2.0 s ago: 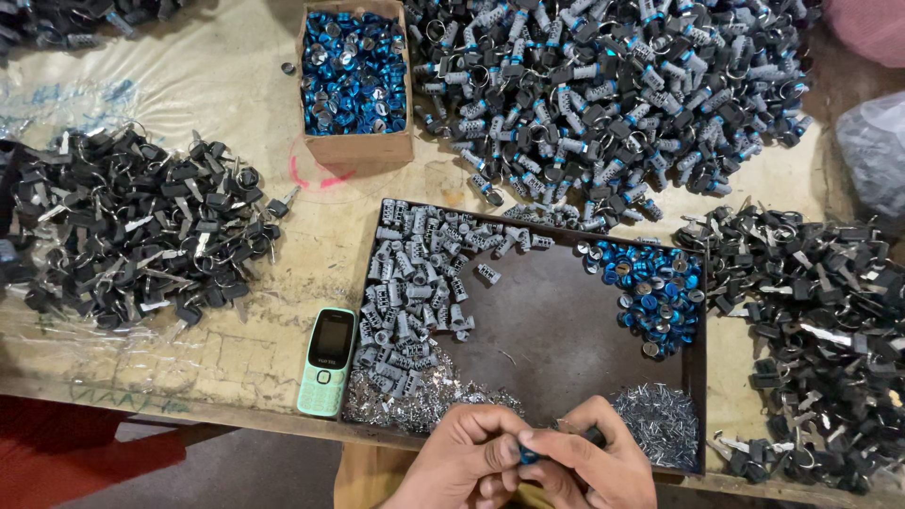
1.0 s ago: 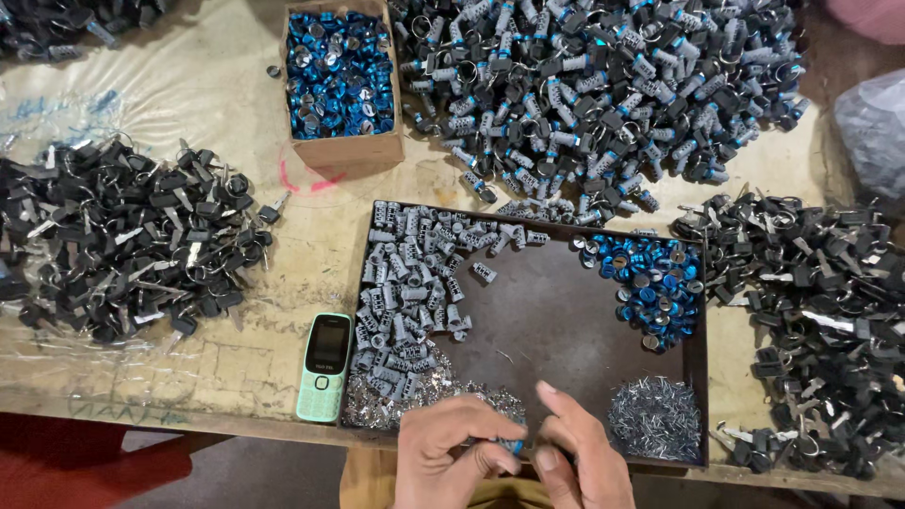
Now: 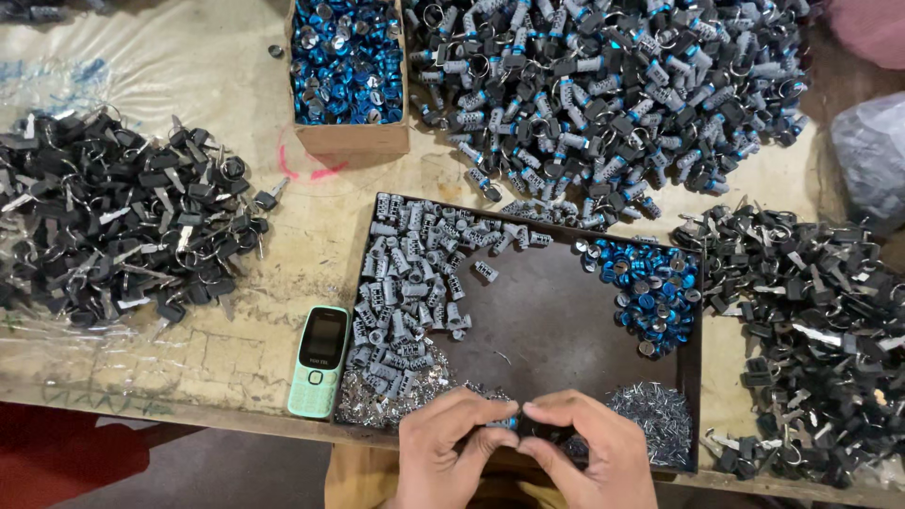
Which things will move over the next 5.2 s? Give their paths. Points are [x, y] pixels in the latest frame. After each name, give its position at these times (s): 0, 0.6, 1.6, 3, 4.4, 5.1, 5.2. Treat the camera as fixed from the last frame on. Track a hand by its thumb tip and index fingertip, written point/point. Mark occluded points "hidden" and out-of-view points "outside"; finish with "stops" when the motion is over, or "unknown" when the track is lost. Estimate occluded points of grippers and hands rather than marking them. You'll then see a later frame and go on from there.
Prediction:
grey lock cylinder with blue cap: [501, 423] [539, 295] stops
black-headed keys on a ring: [542, 428] [562, 277] stops
left hand: [517, 427]/[511, 400] [422, 394]/[415, 383] [496, 497]/[493, 495] [536, 432]/[528, 433] [541, 434]/[534, 440] [545, 427]/[543, 437] [547, 432]/[543, 436]
right hand: [530, 443]/[535, 411] [480, 422]/[468, 395] [503, 497]/[513, 488] [559, 436]/[554, 435] [707, 414]/[701, 425] [557, 434]/[569, 438] [555, 440]/[568, 442]

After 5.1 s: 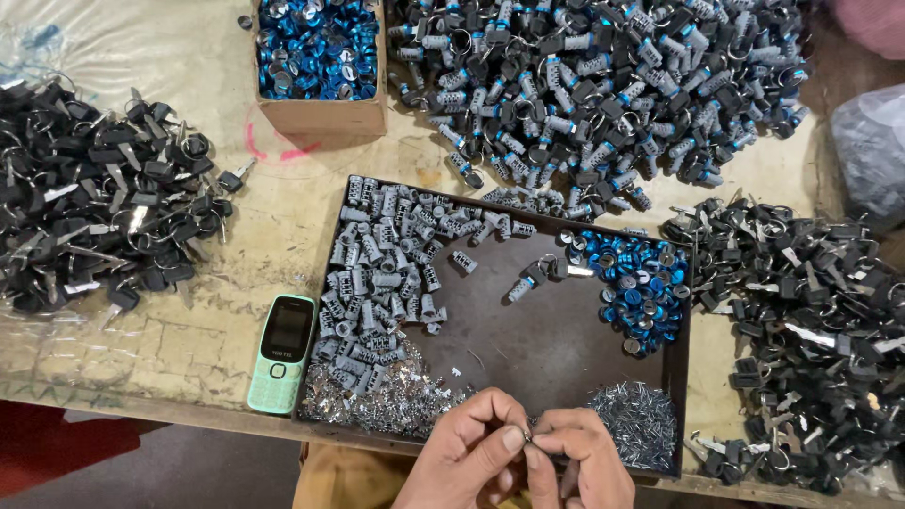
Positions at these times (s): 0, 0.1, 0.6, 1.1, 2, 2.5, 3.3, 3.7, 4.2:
grey lock cylinder: hidden hidden hidden [442, 338] [495, 430] [487, 443] [492, 444] [491, 451] [492, 432]
left hand: [518, 428]/[516, 438] [519, 433]/[515, 438] [470, 415]/[463, 417] [419, 409]/[413, 415] [471, 427]/[465, 431] [474, 448]/[456, 435] [479, 450]/[460, 435] [487, 446]/[463, 444] [493, 441]/[477, 434]
right hand: [532, 436]/[544, 440] [529, 442]/[541, 444] [525, 343]/[533, 321] [461, 352]/[451, 325] [506, 429]/[485, 402] [500, 449]/[482, 419] [503, 446]/[489, 423] [496, 454]/[493, 423] [499, 449]/[506, 415]

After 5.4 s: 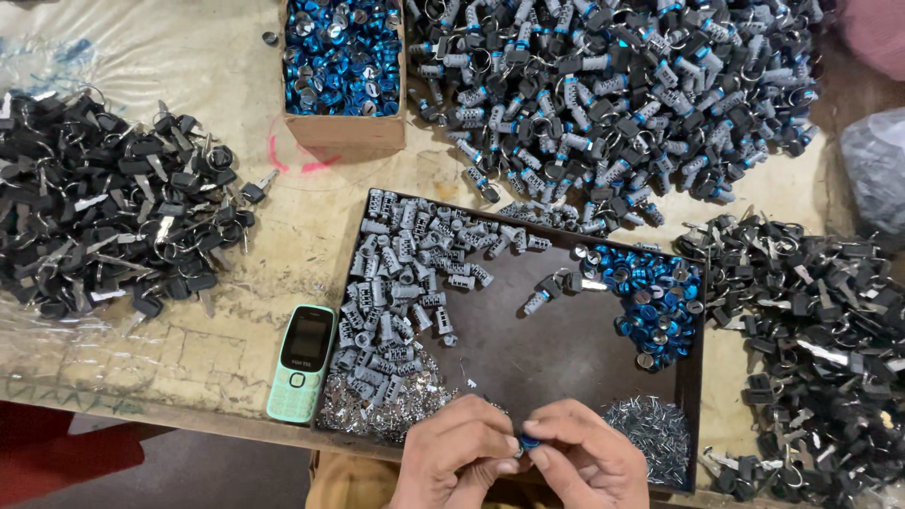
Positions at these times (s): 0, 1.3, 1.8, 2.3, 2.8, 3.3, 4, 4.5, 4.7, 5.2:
grey lock cylinder: [512, 445] [473, 411] [486, 426] [500, 443] hidden hidden hidden hidden hidden hidden
blue metal cap: [527, 443] [484, 414] [500, 429] [517, 445] hidden hidden hidden hidden hidden hidden
black-headed keys on a ring: hidden [528, 437] [540, 452] [535, 456] hidden hidden hidden hidden hidden hidden
left hand: [522, 461]/[506, 448] [483, 420]/[486, 406] [507, 463]/[517, 444] [514, 473]/[502, 420] [412, 403]/[412, 392] [485, 478]/[485, 472] [503, 462]/[486, 457] [536, 450]/[530, 451] [540, 450]/[530, 451] [533, 448]/[525, 449]
right hand: [540, 453]/[530, 428] [541, 430]/[552, 400] [534, 452]/[554, 414] [538, 430]/[537, 416] [481, 402]/[467, 383] [498, 475]/[511, 456] [574, 397]/[575, 384] [565, 453]/[565, 448] [559, 460]/[560, 456] [555, 451]/[552, 440]

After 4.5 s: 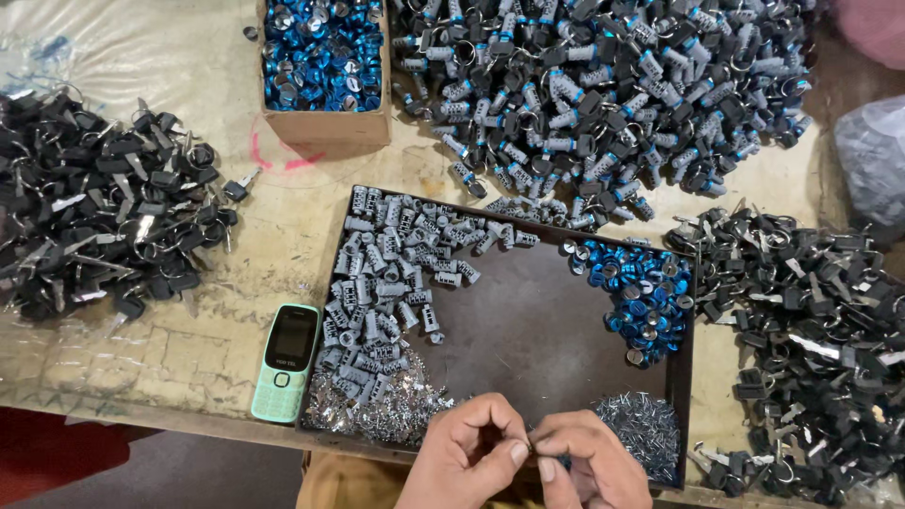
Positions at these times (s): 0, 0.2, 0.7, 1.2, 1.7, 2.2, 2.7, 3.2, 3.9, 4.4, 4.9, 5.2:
grey lock cylinder: hidden hidden hidden hidden hidden hidden hidden hidden [457, 330] [506, 433] [499, 449] [500, 454]
left hand: [519, 448]/[513, 449] [523, 449]/[513, 450] [516, 446]/[508, 448] [512, 439]/[504, 441] [514, 443]/[512, 442] [547, 463]/[539, 464] [539, 451]/[535, 456] [526, 449]/[518, 447] [409, 414]/[399, 417] [469, 437]/[466, 442] [483, 451]/[468, 446] [486, 462]/[463, 453]
right hand: [549, 451]/[549, 446] [543, 458]/[544, 454] [540, 449]/[537, 438] [616, 429]/[625, 398] [677, 446]/[679, 428] [605, 473]/[606, 472] [551, 453]/[563, 456] [543, 450]/[550, 436] [463, 352]/[461, 326] [513, 436]/[513, 416] [499, 447]/[513, 433] [501, 447]/[517, 436]

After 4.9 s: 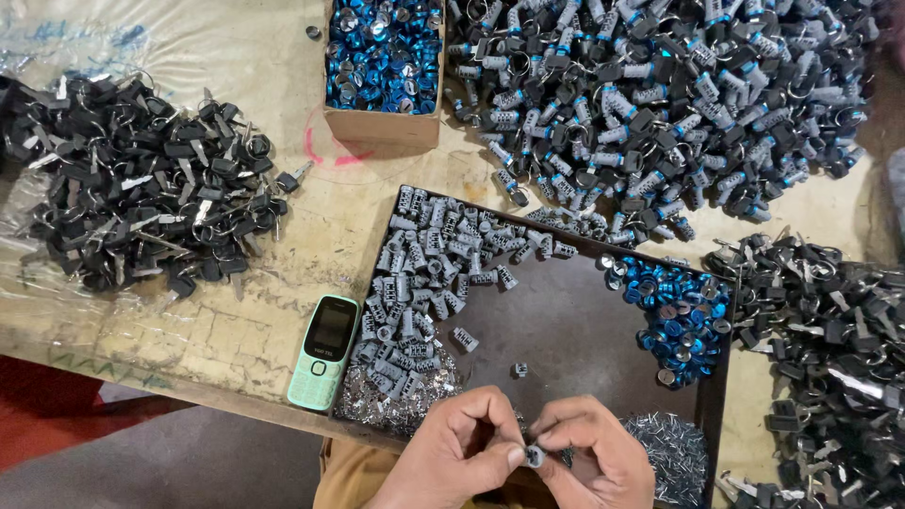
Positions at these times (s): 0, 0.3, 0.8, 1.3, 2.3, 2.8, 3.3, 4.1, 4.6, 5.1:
grey lock cylinder: [533, 455] [534, 460] [535, 467] [537, 466] hidden hidden [526, 450] [518, 432] [525, 434] [548, 455]
blue metal cap: hidden hidden hidden hidden hidden [579, 393] [539, 449] [532, 435] [538, 439] [561, 460]
black-headed keys on a ring: hidden hidden hidden hidden hidden hidden hidden hidden [760, 378] [616, 475]
left hand: [518, 455]/[504, 449] [521, 467]/[499, 455] [526, 470]/[504, 465] [523, 465]/[503, 460] [506, 428]/[499, 423] [522, 434]/[508, 423] [532, 468]/[519, 452] [539, 441]/[529, 420] [547, 444]/[535, 421] [566, 466]/[562, 448]
right hand: [530, 454]/[547, 441] [534, 454]/[551, 444] [538, 456]/[557, 452] [537, 455]/[557, 453] [567, 391]/[584, 369] [592, 403]/[594, 384] [550, 457]/[541, 436] [712, 402]/[736, 373] [761, 398]/[767, 374] [619, 478]/[625, 438]

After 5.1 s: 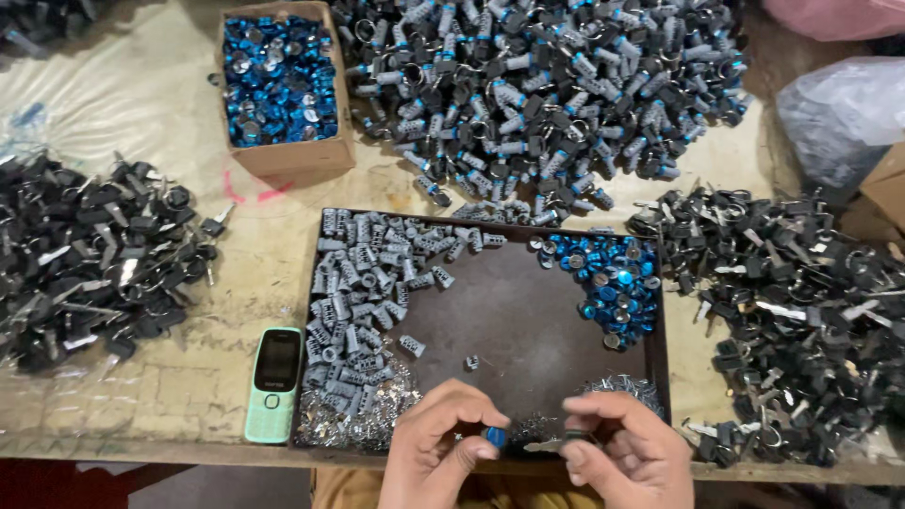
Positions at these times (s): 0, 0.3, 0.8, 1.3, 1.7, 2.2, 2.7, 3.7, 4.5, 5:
grey lock cylinder: [484, 436] [474, 433] [460, 429] [445, 426] [455, 434] [463, 438] [463, 435] [487, 453] stops
blue metal cap: [496, 437] [490, 444] [474, 433] [460, 423] [471, 434] [475, 432] [481, 440] [493, 454] stops
black-headed keys on a ring: [568, 441] [541, 447] [493, 425] [480, 418] [496, 423] [490, 433] [488, 432] hidden hidden hidden
left hand: [501, 441]/[497, 426] [494, 451]/[491, 422] [475, 441]/[465, 412] [456, 434]/[452, 408] [474, 441]/[463, 415] [489, 449]/[458, 434] [481, 442]/[477, 415] [474, 436]/[496, 451] [474, 444]/[500, 460] [475, 438]/[493, 449]
right hand: [571, 443]/[571, 405] [539, 451]/[545, 438] [494, 427]/[491, 419] [474, 423]/[460, 388] [490, 417]/[482, 392] [501, 418]/[479, 370] [492, 426]/[474, 383] [503, 467]/[500, 440] [505, 461]/[501, 428] [501, 458]/[501, 428]

